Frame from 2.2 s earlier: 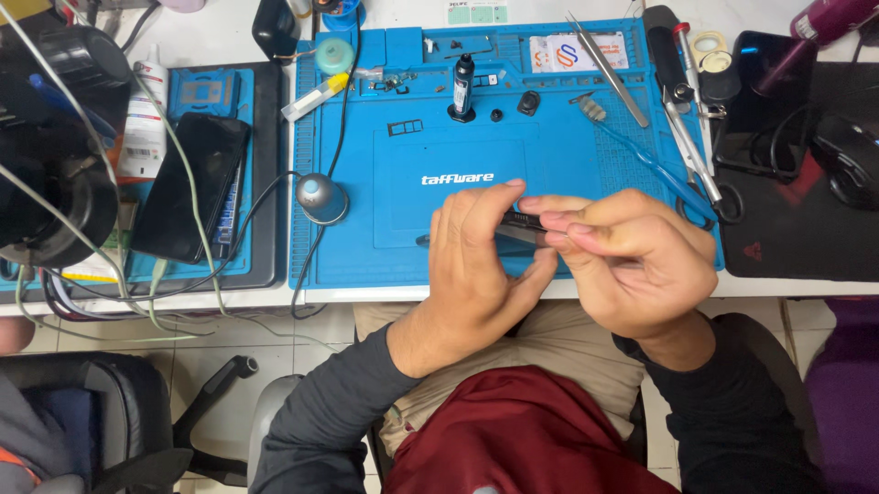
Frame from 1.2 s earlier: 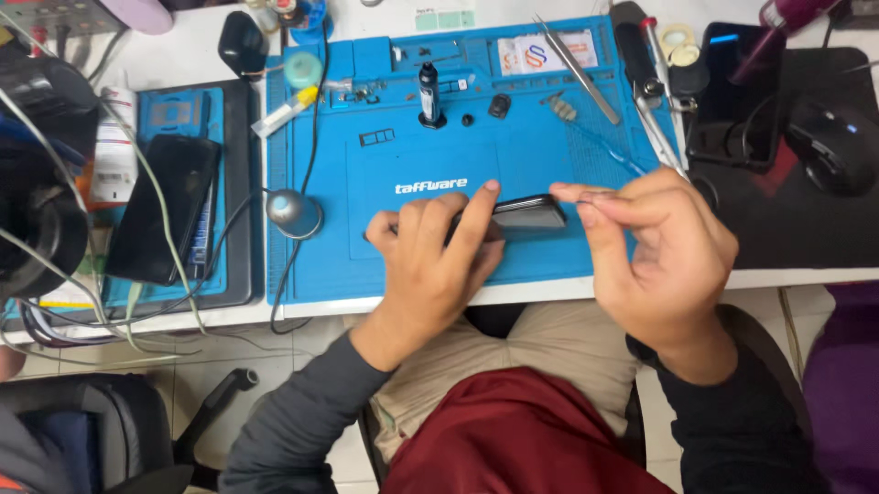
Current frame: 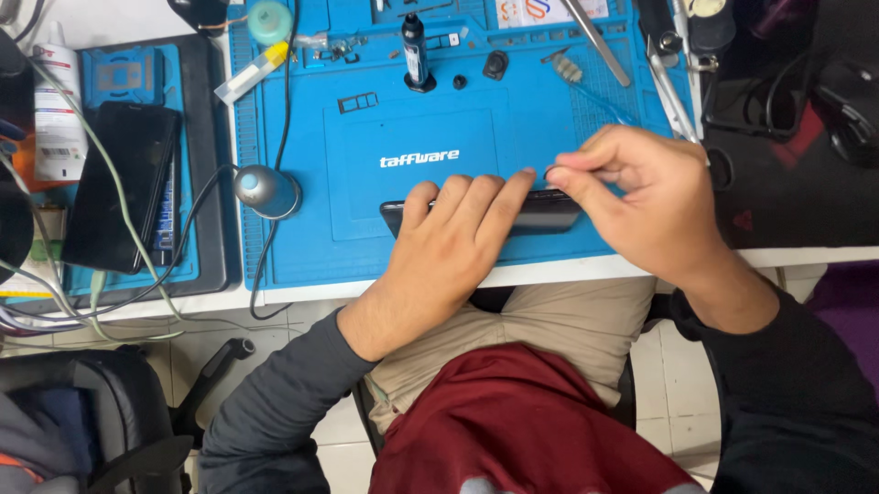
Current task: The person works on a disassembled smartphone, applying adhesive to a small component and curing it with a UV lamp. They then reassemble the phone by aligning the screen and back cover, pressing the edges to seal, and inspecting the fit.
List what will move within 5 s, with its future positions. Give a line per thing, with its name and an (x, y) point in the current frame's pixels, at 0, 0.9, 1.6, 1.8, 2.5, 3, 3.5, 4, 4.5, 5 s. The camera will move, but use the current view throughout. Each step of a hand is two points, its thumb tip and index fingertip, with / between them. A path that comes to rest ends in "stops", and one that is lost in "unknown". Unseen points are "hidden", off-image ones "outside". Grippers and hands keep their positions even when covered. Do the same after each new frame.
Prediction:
black smartphone body with screen: (481, 214) (454, 222) (445, 224) (443, 226) (436, 224) (449, 183) (448, 198) (459, 198) (469, 205) (480, 201)
thin metal pry pick: (552, 173) (505, 217) hidden hidden hidden hidden (519, 190) (527, 184) hidden hidden
left hand: (486, 228)/(517, 171) (458, 238)/(406, 206) (461, 242)/(427, 209) (461, 244)/(426, 208) (461, 242)/(427, 203) (465, 208)/(380, 148) (494, 221)/(372, 139) (496, 220)/(389, 143) (502, 223)/(413, 156) (501, 235)/(417, 146)
right hand: (558, 177)/(566, 175) (507, 212)/(518, 217) (479, 207)/(470, 199) (470, 214)/(459, 203) (447, 222)/(452, 221) (478, 173)/(492, 173) (542, 185)/(550, 179) (539, 178)/(547, 180) (524, 179)/(526, 183) (540, 166)/(552, 169)

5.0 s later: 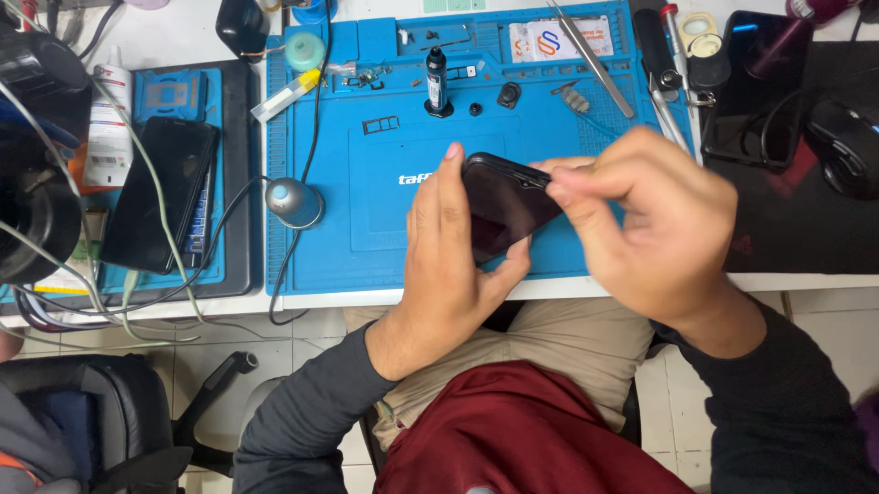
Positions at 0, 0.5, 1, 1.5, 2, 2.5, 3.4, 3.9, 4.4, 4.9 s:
black smartphone body with screen: (504, 204) (515, 208) (468, 199) (447, 194) (437, 196) (434, 196) (425, 203) (415, 207) (410, 232) (473, 240)
thin metal pry pick: hidden hidden (530, 220) hidden hidden hidden hidden (525, 246) (531, 254) hidden
left hand: (521, 239)/(449, 150) (528, 247)/(463, 147) (494, 217)/(436, 132) (478, 207)/(404, 139) (470, 197)/(398, 160) (472, 191)/(396, 161) (448, 201)/(399, 176) (437, 202)/(379, 178) (425, 226)/(373, 208) (417, 223)/(452, 222)
right hand: (564, 170)/(575, 173) (582, 183)/(589, 176) (543, 212)/(530, 198) (523, 265)/(515, 238) (542, 257)/(554, 257) (530, 245)/(541, 247) (515, 259)/(532, 283) (519, 256)/(536, 268) (525, 258)/(536, 263) (523, 274)/(541, 246)

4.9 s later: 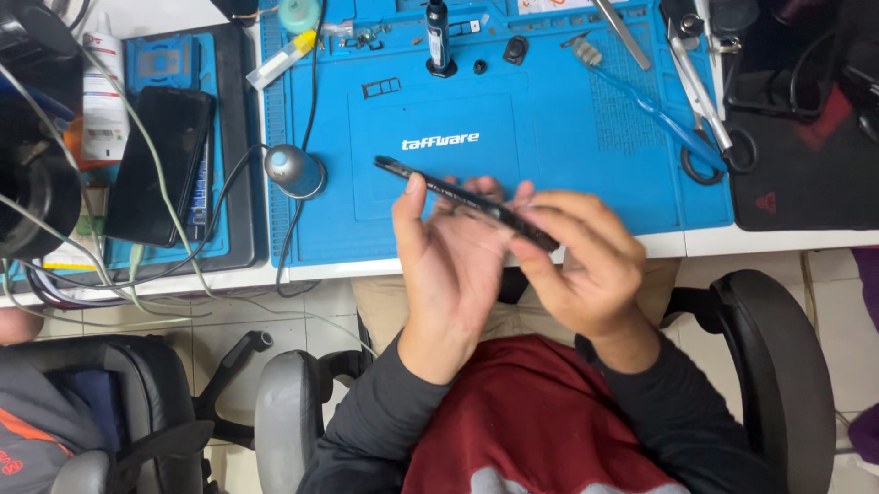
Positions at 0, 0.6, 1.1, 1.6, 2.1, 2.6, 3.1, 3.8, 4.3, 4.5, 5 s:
black smartphone body with screen: (467, 203) (493, 171) (507, 181) (508, 182) (505, 190) (501, 184) (506, 190) (516, 187) (486, 164) (489, 171) (509, 171)
thin metal pry pick: hidden hidden (572, 166) (543, 187) (562, 169) (529, 191) (554, 191) (560, 164) (578, 166) (571, 166) (585, 160)
left hand: (411, 188)/(447, 187) (508, 197)/(448, 123) (525, 197)/(459, 147) (532, 202)/(462, 157) (534, 204)/(462, 164) (539, 202)/(456, 164) (537, 205)/(464, 173) (540, 205)/(475, 162) (534, 202)/(425, 106) (538, 199)/(426, 103) (547, 194)/(447, 107)
right hand: (519, 236)/(536, 205) (537, 181)/(540, 142) (572, 163)/(593, 144) (544, 180)/(557, 175) (558, 172)/(580, 162) (539, 200)/(549, 196) (556, 180)/(582, 185) (559, 163)/(579, 159) (583, 170)/(605, 162) (572, 171)/(597, 173) (587, 161)/(615, 157)

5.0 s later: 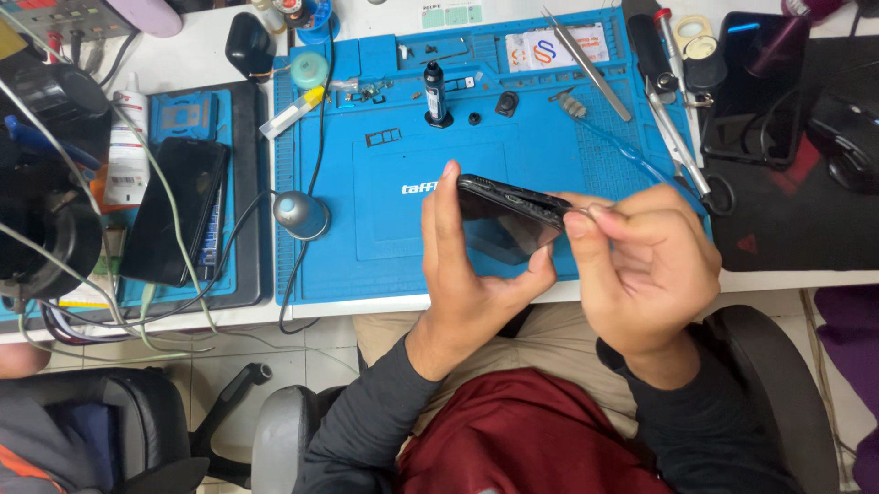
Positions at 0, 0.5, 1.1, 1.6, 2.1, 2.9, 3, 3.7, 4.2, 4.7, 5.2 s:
black smartphone body with screen: (505, 220) (521, 239) (478, 234) (481, 232) (534, 203) (415, 203) (410, 210) (437, 199) (387, 222) stops
black phone back cover: hidden hidden hidden hidden (501, 232) (499, 221) (499, 221) (525, 247) (520, 248) (509, 252) (506, 253)
thin metal pry pick: (577, 211) (591, 219) (573, 220) (560, 204) (577, 192) (590, 187) hidden hidden hidden (596, 202) (596, 202)
left hand: (543, 239)/(445, 164) (537, 254)/(517, 208) (504, 252)/(523, 201) (511, 243)/(534, 196) (514, 254)/(538, 162) (414, 244)/(405, 142) (411, 254)/(397, 156) (447, 240)/(446, 178) (491, 231)/(505, 212) (487, 223)/(498, 217) (484, 220)/(497, 218)
right hand: (579, 212)/(605, 209) (595, 219)/(615, 219) (577, 217)/(599, 225) (572, 203)/(585, 202) (583, 188)/(572, 172) (582, 189)/(580, 173) (557, 216)/(560, 175) (531, 235)/(516, 209) (520, 227)/(516, 209) (535, 250)/(505, 223) (529, 244)/(511, 226)

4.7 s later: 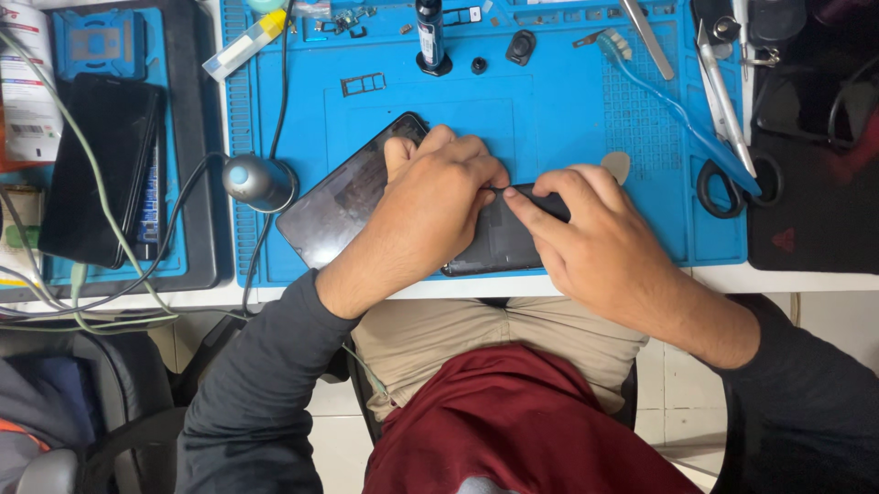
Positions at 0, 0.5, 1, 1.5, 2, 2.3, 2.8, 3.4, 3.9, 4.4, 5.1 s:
black phone back cover: (511, 233) (507, 234) (504, 233) (499, 236) (565, 250) stops
tiny black phone component: hidden hidden (501, 189) (500, 187) (581, 190) (558, 193) (625, 230) (630, 227) (640, 243) (633, 271) (629, 285)
silver craft knife: (728, 113) (728, 113) (728, 113) (728, 113) (728, 113) (757, 100) (819, 74) (876, 307) (817, 333) (778, 364) (770, 371)
left hand: (486, 194)/(500, 187) (483, 190)/(500, 188) (484, 189)/(498, 189) (487, 187)/(505, 183) (577, 197)/(582, 179) (545, 193)/(531, 187) (600, 232)/(598, 221) (611, 229)/(610, 216) (627, 250)/(619, 235) (621, 286)/(611, 259) (614, 296)/(607, 274)
right hand: (542, 230)/(509, 196) (535, 222)/(515, 200) (524, 220)/(514, 198) (509, 201)/(520, 192) (599, 190)/(626, 143) (715, 86)/(735, 54) (828, 52)/(825, 23) (800, 307)/(808, 274) (713, 303)/(776, 285) (664, 326)/(733, 318) (652, 338)/(728, 334)

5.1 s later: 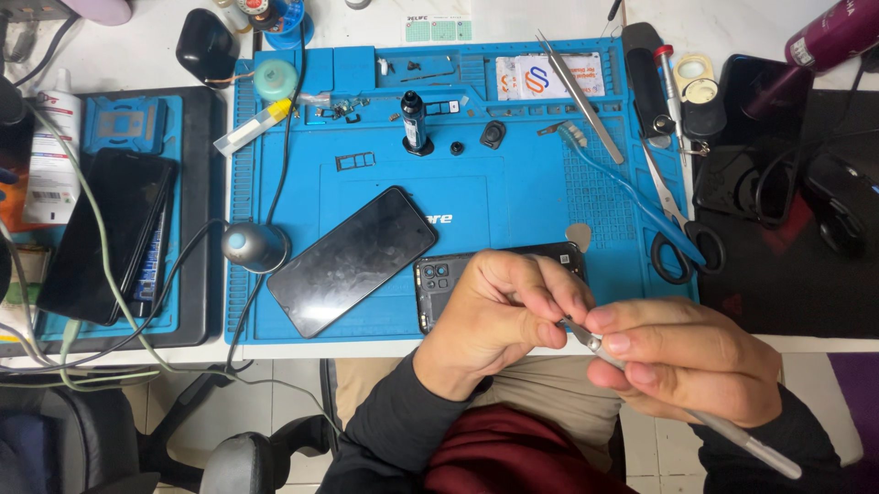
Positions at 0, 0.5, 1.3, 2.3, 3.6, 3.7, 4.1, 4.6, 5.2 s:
silver craft knife: (687, 401) (688, 403) (694, 388) (682, 388) (681, 388) (680, 388) (672, 387) (677, 383) (723, 378)
left hand: (551, 334)/(542, 314) (555, 341)/(545, 317) (551, 347)/(531, 328) (548, 349)/(526, 331) (543, 346)/(525, 325) (544, 347)/(525, 326) (543, 346)/(524, 325) (543, 341)/(521, 322) (548, 320)/(545, 295)
right hand: (588, 374)/(643, 365) (592, 378)/(645, 368) (593, 374)/(641, 355) (587, 379)/(632, 356) (588, 378)/(632, 350) (587, 378)/(630, 350) (581, 374)/(622, 348) (581, 375)/(621, 345) (628, 363)/(661, 336)

